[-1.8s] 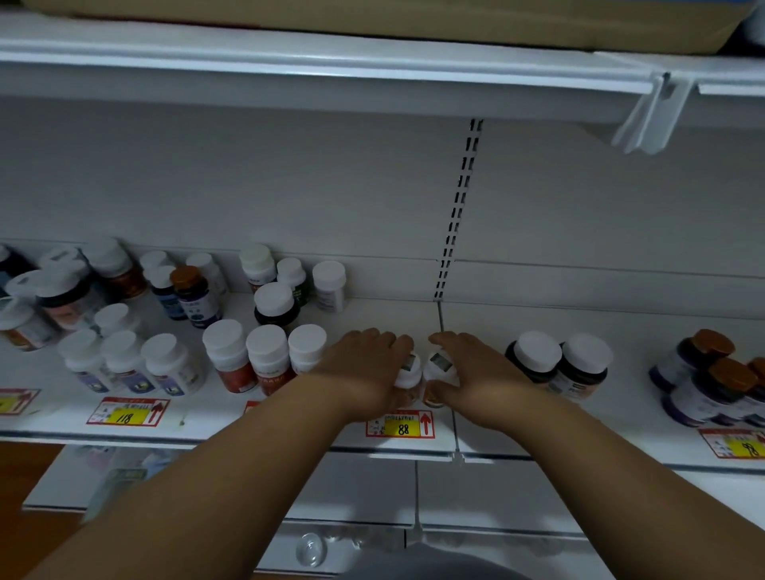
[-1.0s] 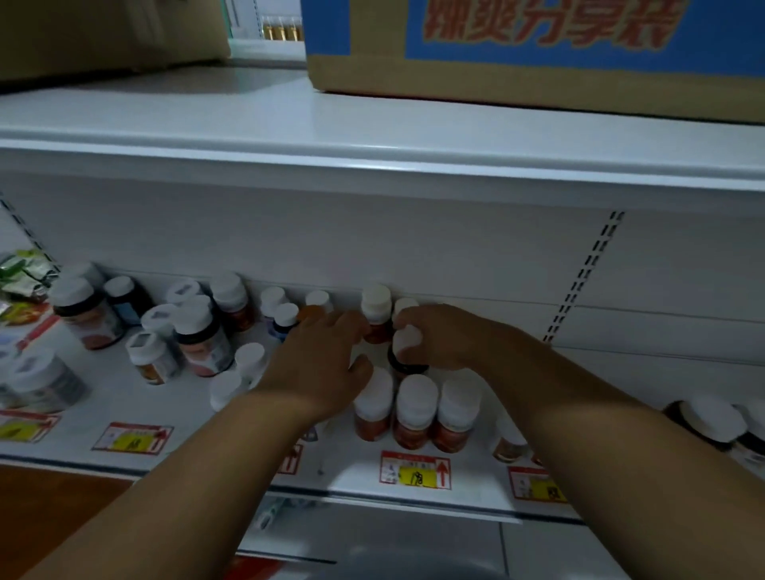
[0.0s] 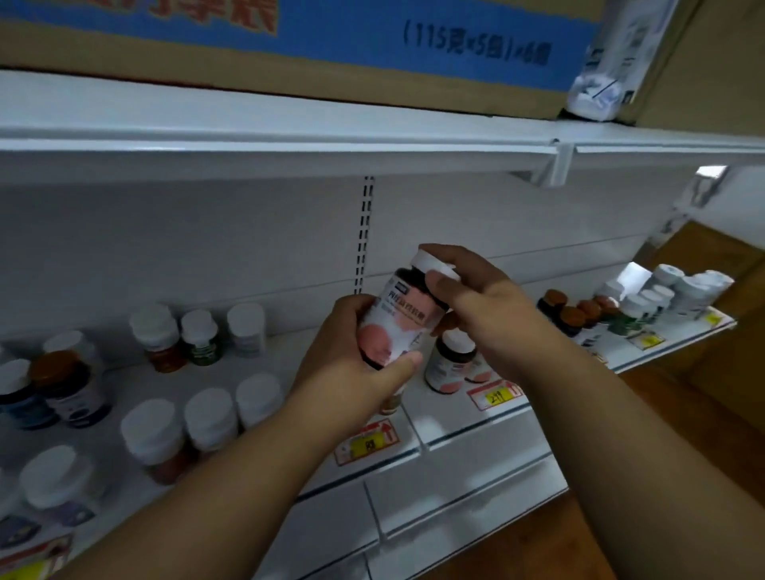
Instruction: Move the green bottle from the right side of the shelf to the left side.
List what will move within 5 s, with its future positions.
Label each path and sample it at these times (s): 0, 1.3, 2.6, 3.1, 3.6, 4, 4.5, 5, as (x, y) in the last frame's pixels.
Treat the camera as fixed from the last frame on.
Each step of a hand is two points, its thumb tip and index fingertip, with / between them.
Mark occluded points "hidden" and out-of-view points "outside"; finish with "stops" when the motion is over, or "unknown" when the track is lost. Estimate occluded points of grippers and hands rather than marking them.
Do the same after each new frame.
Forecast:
dark bottle with pink label and white cap: (404, 311) (521, 337) hidden (510, 335) stops
white bottle with white and gold label: (247, 329) (247, 329) (249, 329) (236, 320) (263, 361) outside hidden outside
left hand: (421, 359)/(391, 307) (514, 344)/(484, 308) (233, 377)/(213, 344) (214, 330)/(215, 321) (295, 392)/(253, 350) outside unknown
right hand: (428, 274)/(417, 250) (519, 333)/(508, 304) (244, 330)/(237, 314) (260, 289)/(240, 282) (261, 331)/(267, 326) outside unknown

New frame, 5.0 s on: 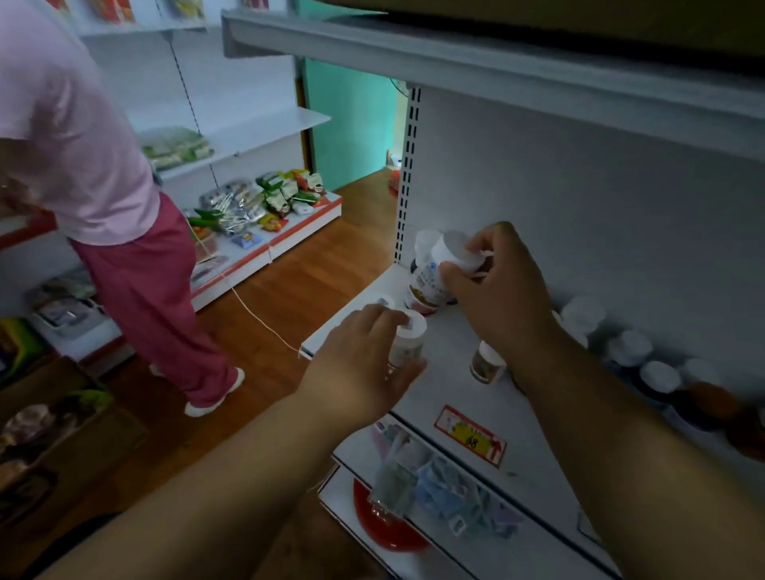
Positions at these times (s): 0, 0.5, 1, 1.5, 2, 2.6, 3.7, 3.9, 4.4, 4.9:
white bottle with white and gold label: (445, 268) (392, 257) (388, 290) stops
dark bottle with pink label and white cap: (420, 295) (420, 295) (420, 295) (422, 284) (433, 285) (472, 291) outside hidden outside outside
left hand: (425, 361)/(407, 317) (375, 349)/(397, 314) (379, 336)/(404, 306) (384, 335)/(404, 305) (384, 340)/(400, 311) (444, 331)/(457, 279) unknown
right hand: (443, 262)/(469, 243) (383, 258)/(394, 245) (392, 285)/(385, 274) (406, 261)/(403, 258) (422, 270)/(438, 248) (479, 219)/(505, 234) unknown

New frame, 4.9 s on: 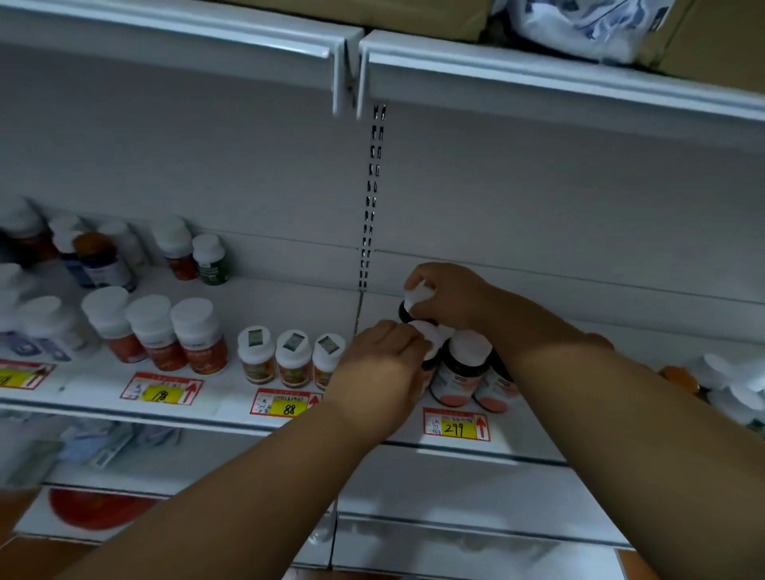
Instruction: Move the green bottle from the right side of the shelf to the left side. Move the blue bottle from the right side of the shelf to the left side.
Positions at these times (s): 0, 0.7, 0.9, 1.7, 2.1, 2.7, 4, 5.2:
small green bottle with white cap: (210, 259) (210, 259) (214, 251) (230, 242) (408, 331) outside (685, 367) hidden
left hand: (410, 368)/(414, 356) (239, 318)/(244, 303) (153, 289)/(164, 276) (137, 244)/(141, 213) (357, 337)/(368, 319) outside outside/(727, 348) (200, 414)/(145, 381)
right hand: (413, 303)/(405, 289) (262, 255)/(266, 244) (186, 244)/(193, 228) (181, 201)/(198, 201) (370, 279)/(384, 285) outside (755, 363)/(750, 361) (183, 326)/(188, 312)

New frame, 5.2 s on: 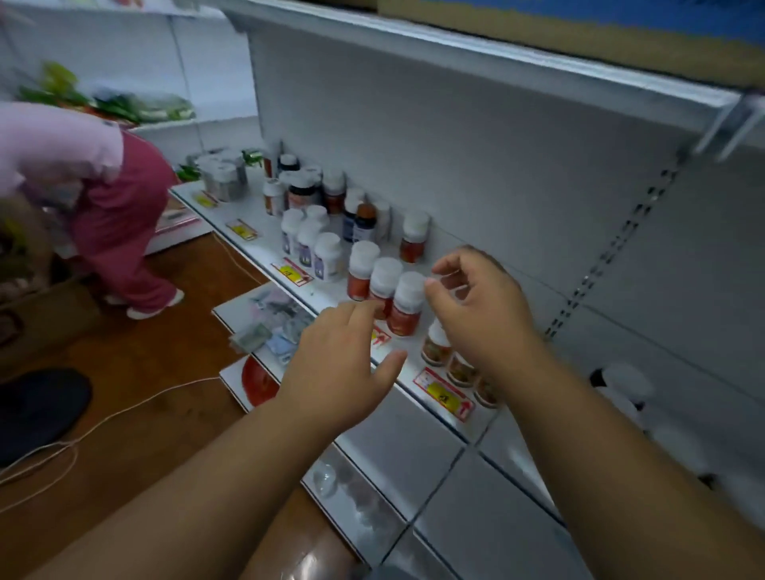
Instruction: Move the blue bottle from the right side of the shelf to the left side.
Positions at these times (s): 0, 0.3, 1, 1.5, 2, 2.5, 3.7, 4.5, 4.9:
white bottle with red label: (414, 237) (414, 237) (402, 246) (384, 225) (351, 235) stops
purple bottle with orange cap: (365, 224) (365, 224) (365, 224) (365, 224) (360, 222) (379, 198) outside outside outside
left hand: (406, 347)/(382, 307) (365, 270)/(351, 238) (342, 252)/(350, 244) (351, 250)/(364, 237) (315, 213)/(324, 202) (365, 207)/(372, 210) outside outside outside
right hand: (428, 280)/(434, 273) (406, 211)/(412, 195) (394, 241)/(397, 225) (377, 222)/(383, 219) (359, 205)/(369, 198) (381, 156)/(393, 163) outside outside outside

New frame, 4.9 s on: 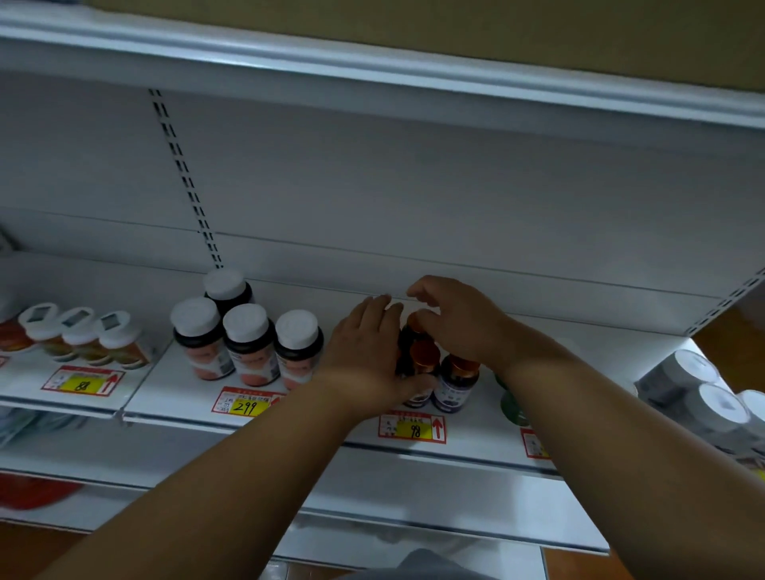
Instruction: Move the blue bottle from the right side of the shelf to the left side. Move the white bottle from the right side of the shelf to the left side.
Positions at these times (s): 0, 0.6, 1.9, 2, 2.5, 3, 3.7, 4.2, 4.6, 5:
small white bottle with blue-purple label: outside outside outside outside outside outside outside outside (13, 279) (24, 287)
left hand: (436, 375)/(399, 299) outside outside outside outside outside outside outside outside outside
right hand: (416, 311)/(407, 290) outside outside outside outside outside outside outside outside outside

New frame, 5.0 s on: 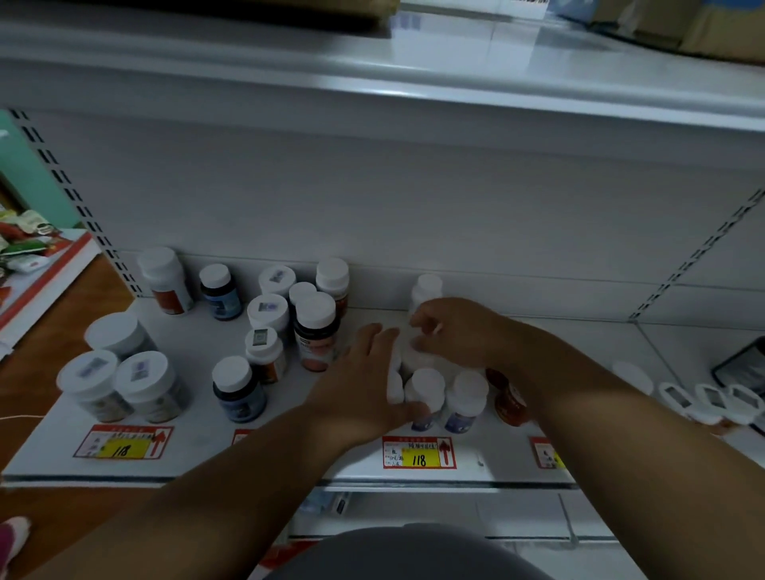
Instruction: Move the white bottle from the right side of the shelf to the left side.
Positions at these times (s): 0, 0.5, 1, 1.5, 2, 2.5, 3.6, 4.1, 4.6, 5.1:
small white bottle with blue-purple label: (426, 293) (425, 307) (457, 337) (455, 355) (431, 359) (390, 366) hidden hidden hidden hidden
dark bottle with pink label and white cap: (316, 331) (316, 331) (316, 331) (316, 331) (317, 321) (321, 327) outside outside outside outside
left hand: (430, 410)/(397, 323) (444, 413)/(426, 323) (443, 411)/(426, 328) (446, 411)/(425, 325) (346, 375)/(331, 347) (325, 381)/(297, 309) outside outside outside outside
right hand: (412, 338)/(410, 324) (433, 302)/(431, 287) (458, 330)/(456, 303) (454, 347)/(447, 330) (309, 319)/(314, 283) (354, 268)/(347, 261) outside outside outside outside

